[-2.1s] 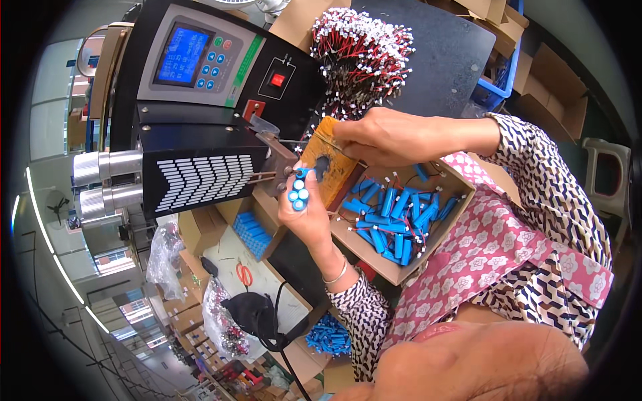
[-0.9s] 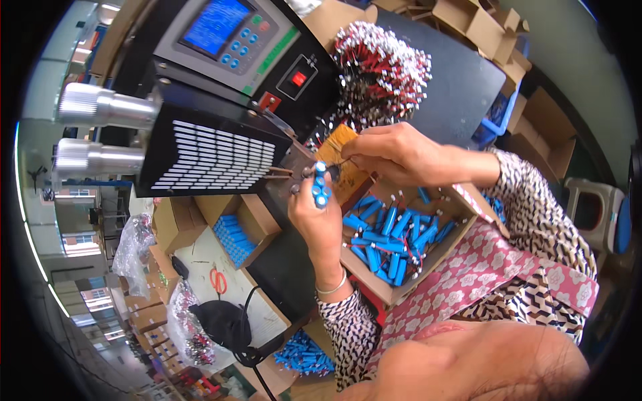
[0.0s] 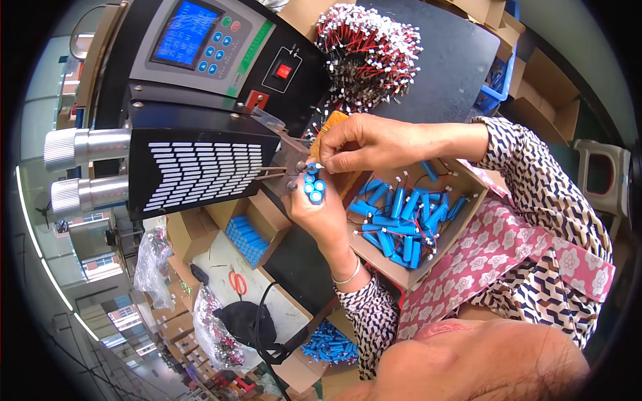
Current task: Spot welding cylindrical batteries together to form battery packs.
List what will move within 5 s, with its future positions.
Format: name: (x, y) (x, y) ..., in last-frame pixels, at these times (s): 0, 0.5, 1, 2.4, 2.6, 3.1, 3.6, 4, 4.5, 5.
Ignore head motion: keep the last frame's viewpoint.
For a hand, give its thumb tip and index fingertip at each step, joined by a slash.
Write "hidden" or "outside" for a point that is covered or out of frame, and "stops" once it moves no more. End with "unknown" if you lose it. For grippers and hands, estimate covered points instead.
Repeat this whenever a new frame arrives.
bunch of blue cylindrical batteries: (314, 185) (319, 190) (316, 185) (309, 195) (313, 196) (307, 196) (319, 189) (320, 186) (313, 190) (297, 208)
left hand: (320, 167)/(310, 166) (323, 169)/(312, 166) (319, 165)/(307, 165) (313, 180)/(301, 165) (319, 180)/(307, 165) (312, 176)/(303, 167) (325, 165)/(315, 154) (328, 164)/(318, 153) (321, 170)/(310, 161) (305, 190)/(297, 189)
right hand: (329, 169)/(335, 172) (322, 168)/(330, 167) (315, 165)/(329, 166) (388, 100)/(386, 96) (358, 93)/(359, 88) (389, 90)/(379, 78) (369, 159)/(363, 149) (329, 167)/(340, 165) (327, 170)/(327, 161) (368, 182)/(356, 173)

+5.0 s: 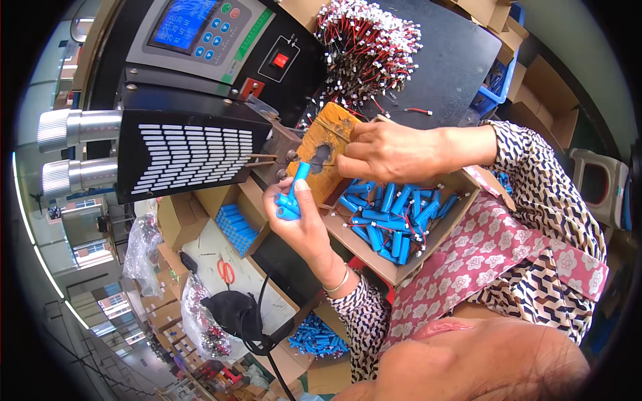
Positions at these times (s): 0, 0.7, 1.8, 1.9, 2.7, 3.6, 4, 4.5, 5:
bunch of blue cylindrical batteries: (291, 198) (316, 171) (338, 233) (328, 229) (299, 185) (308, 175) (298, 197) (312, 174) (313, 171)
left hand: (299, 180)/(291, 179) (324, 156)/(315, 153) (354, 206)/(346, 195) (343, 200)/(339, 191) (312, 165)/(307, 157) (318, 158)/(312, 152) (310, 184)/(301, 178) (321, 161)/(313, 156) (320, 160)/(312, 153)
right hand: (364, 176)/(352, 165) (322, 144)/(319, 133) (390, 115)/(386, 105) (404, 117)/(400, 106) (342, 156)/(344, 150) (325, 157)/(327, 146) (364, 162)/(352, 149) (338, 168)/(336, 163) (315, 156)/(325, 153)

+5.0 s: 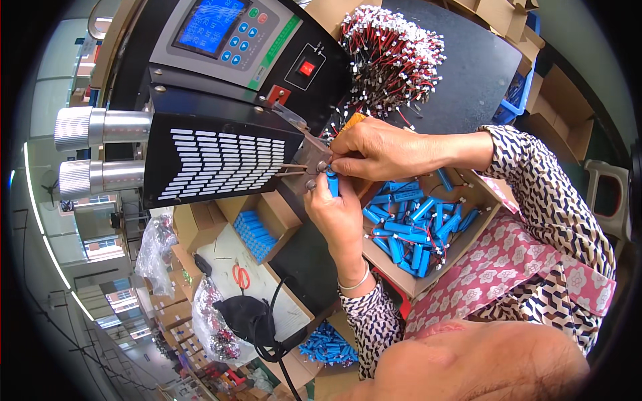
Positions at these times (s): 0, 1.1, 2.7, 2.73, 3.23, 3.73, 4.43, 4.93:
bunch of blue cylindrical batteries: (332, 182) (323, 199) (329, 181) (330, 180) (332, 185) (328, 188) (351, 222) (327, 193)
red and black connector wire: hidden hidden (343, 158) (346, 156) hidden hidden (352, 184) (344, 171)
left hand: (339, 171)/(332, 164) (330, 192)/(312, 183) (335, 172)/(325, 161) (335, 175)/(324, 163) (339, 169)/(329, 163) (335, 173)/(324, 164) (357, 207)/(349, 193) (335, 177)/(330, 168)
right hand: (336, 168)/(344, 165) (394, 112)/(398, 107) (376, 165)/(358, 154) (383, 166)/(364, 157) (343, 166)/(345, 160) (332, 170)/(340, 164) (385, 149)/(374, 140) (409, 112)/(406, 107)

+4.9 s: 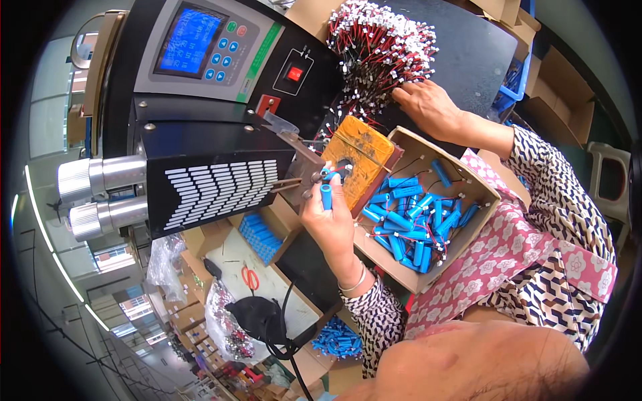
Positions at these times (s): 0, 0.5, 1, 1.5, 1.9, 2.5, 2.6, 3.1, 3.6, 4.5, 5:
bunch of blue cylindrical batteries: (326, 191) (322, 184) (365, 226) (323, 179) (324, 170) (322, 173) (332, 165) (326, 166) (323, 165) (333, 177) hidden
left hand: (333, 176)/(328, 166) (329, 171)/(326, 161) (387, 220)/(379, 205) (330, 178)/(327, 168) (331, 173)/(323, 165) (330, 175)/(320, 169) (337, 171)/(326, 163) (339, 160)/(333, 154) (332, 165)/(327, 161) (337, 178)/(328, 170) (329, 232)/(326, 225)
right hand: (405, 105)/(402, 99) (413, 103)/(397, 87) (383, 81)/(384, 90) (359, 155)/(365, 150) (332, 169)/(341, 166) (348, 153)/(344, 146) (363, 148)/(358, 141) (340, 159)/(340, 151) (328, 165)/(338, 158) (365, 166)/(372, 157) (447, 100)/(444, 97)

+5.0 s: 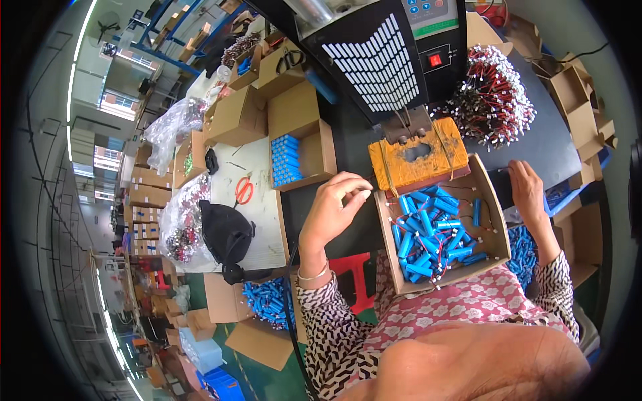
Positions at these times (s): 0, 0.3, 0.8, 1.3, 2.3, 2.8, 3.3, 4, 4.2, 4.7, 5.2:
bunch of blue cylindrical batteries: hidden hidden hidden hidden (396, 156) (396, 158) (392, 155) (400, 150) (394, 148) (395, 148) (374, 201)
red and black connector wire: hidden (503, 161) (510, 174) (506, 169) hidden hidden hidden hidden hidden hidden hidden
left hand: (362, 195)/(363, 188) (301, 154)/(299, 152) (298, 156)/(292, 144) (291, 144)/(289, 142) (417, 148)/(413, 136) (412, 146)/(403, 131) (405, 149)/(396, 144) (421, 143)/(413, 136) (418, 145)/(410, 139) (420, 141)/(411, 135) (395, 203)/(392, 193)
right hand: (513, 168)/(513, 164) (514, 174)/(512, 168) (518, 175)/(510, 158) (514, 181)/(512, 151) (424, 142)/(426, 145) (422, 137)/(428, 144) (449, 162)/(453, 152) (430, 145)/(433, 147) (419, 144)/(426, 146) (423, 143)/(431, 144) (477, 226)/(459, 203)

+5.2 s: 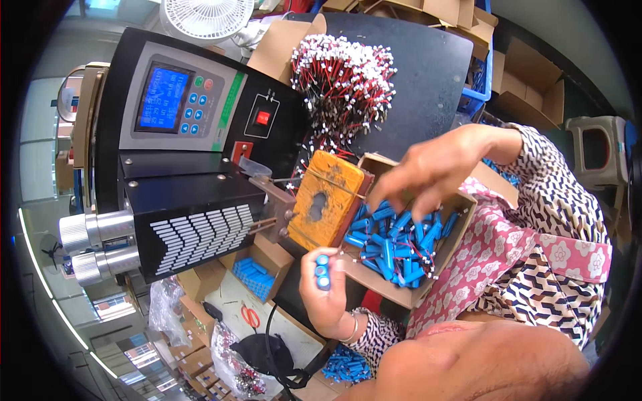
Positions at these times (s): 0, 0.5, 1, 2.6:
bunch of blue cylindrical batteries: (322, 272) (307, 238) (301, 240) (310, 229)
left hand: (339, 259)/(331, 252) (313, 220)/(302, 214) (305, 224)/(295, 217) (317, 205)/(307, 206)
right hand: (417, 220)/(386, 215) (351, 127)/(347, 124) (425, 110)/(419, 104) (307, 208)/(320, 205)

